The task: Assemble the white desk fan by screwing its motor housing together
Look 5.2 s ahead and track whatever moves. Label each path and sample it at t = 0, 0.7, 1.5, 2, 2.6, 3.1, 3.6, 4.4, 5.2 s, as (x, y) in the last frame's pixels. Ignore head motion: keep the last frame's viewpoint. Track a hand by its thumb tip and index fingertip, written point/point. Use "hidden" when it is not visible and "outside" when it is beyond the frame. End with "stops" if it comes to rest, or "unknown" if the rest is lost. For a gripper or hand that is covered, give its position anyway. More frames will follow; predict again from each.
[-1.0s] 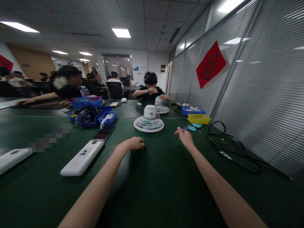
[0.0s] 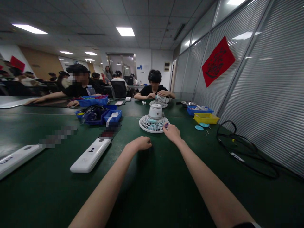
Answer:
white desk fan: (154, 120) (167, 136) (168, 138) (168, 138) (170, 154) (170, 154) (169, 154) (171, 161) (170, 161)
purple-handled screwdriver: (166, 127) (175, 132) (185, 125) (185, 122) (186, 135) (188, 125) (186, 127) (176, 126) (176, 125)
left hand: (150, 145)/(151, 145) (160, 134)/(162, 133) (155, 133)/(157, 135) (152, 135)/(155, 135) (148, 139)/(153, 145) (150, 135)/(155, 137) (151, 137)/(157, 138) (163, 129)/(159, 138) (170, 129)/(166, 131)
right hand: (164, 127)/(163, 129) (175, 140)/(175, 143) (178, 126)/(180, 131) (178, 122)/(180, 129) (177, 138)/(184, 145) (180, 127)/(184, 132) (178, 129)/(185, 136) (173, 129)/(179, 132) (168, 130)/(176, 131)

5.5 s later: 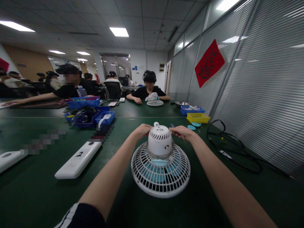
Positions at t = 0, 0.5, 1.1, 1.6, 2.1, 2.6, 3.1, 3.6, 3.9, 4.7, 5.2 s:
white desk fan: (161, 161) (161, 162) (161, 162) (161, 162) (161, 162) (161, 162) (161, 162) (169, 161) stops
purple-handled screwdriver: (173, 127) (170, 121) (171, 123) (177, 114) (175, 112) (177, 104) (182, 103) (188, 105) (182, 108) (176, 111) (175, 110)
light blue round cap: (161, 162) (161, 162) (161, 162) (161, 162) (165, 162) (150, 143) (151, 140) (158, 137) (158, 142) (160, 145) (160, 145)
white plastic thumb bolt: (156, 124) (147, 130) (147, 113) (147, 113) hidden hidden hidden hidden hidden hidden hidden
left hand: (158, 128)/(157, 131) (148, 129)/(147, 130) (141, 123)/(144, 119) (155, 146)/(159, 148) (171, 161)/(166, 159) (140, 134)/(145, 143) (141, 136)/(147, 138) (148, 134)/(155, 135) (148, 137)/(154, 141) (150, 139)/(157, 139) (150, 139)/(157, 139)
right hand: (167, 131)/(172, 134) (163, 123)/(164, 119) (167, 127)/(165, 126) (171, 116)/(168, 115) (170, 116)/(166, 115) (170, 99)/(165, 105) (177, 94)/(167, 111) (180, 99)/(174, 116) (169, 109)/(170, 119) (167, 114)/(169, 124) (166, 117)/(168, 124)

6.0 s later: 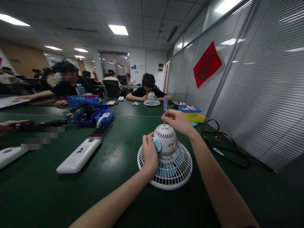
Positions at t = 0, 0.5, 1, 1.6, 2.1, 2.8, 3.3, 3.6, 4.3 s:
right hand: (161, 118)/(163, 119) (163, 116)/(163, 118) (163, 115)/(166, 117) (165, 114)/(163, 117) (163, 115)/(166, 117) (165, 114)/(166, 116) (166, 113)/(164, 116) (165, 116)/(165, 118) (164, 116)/(164, 119)

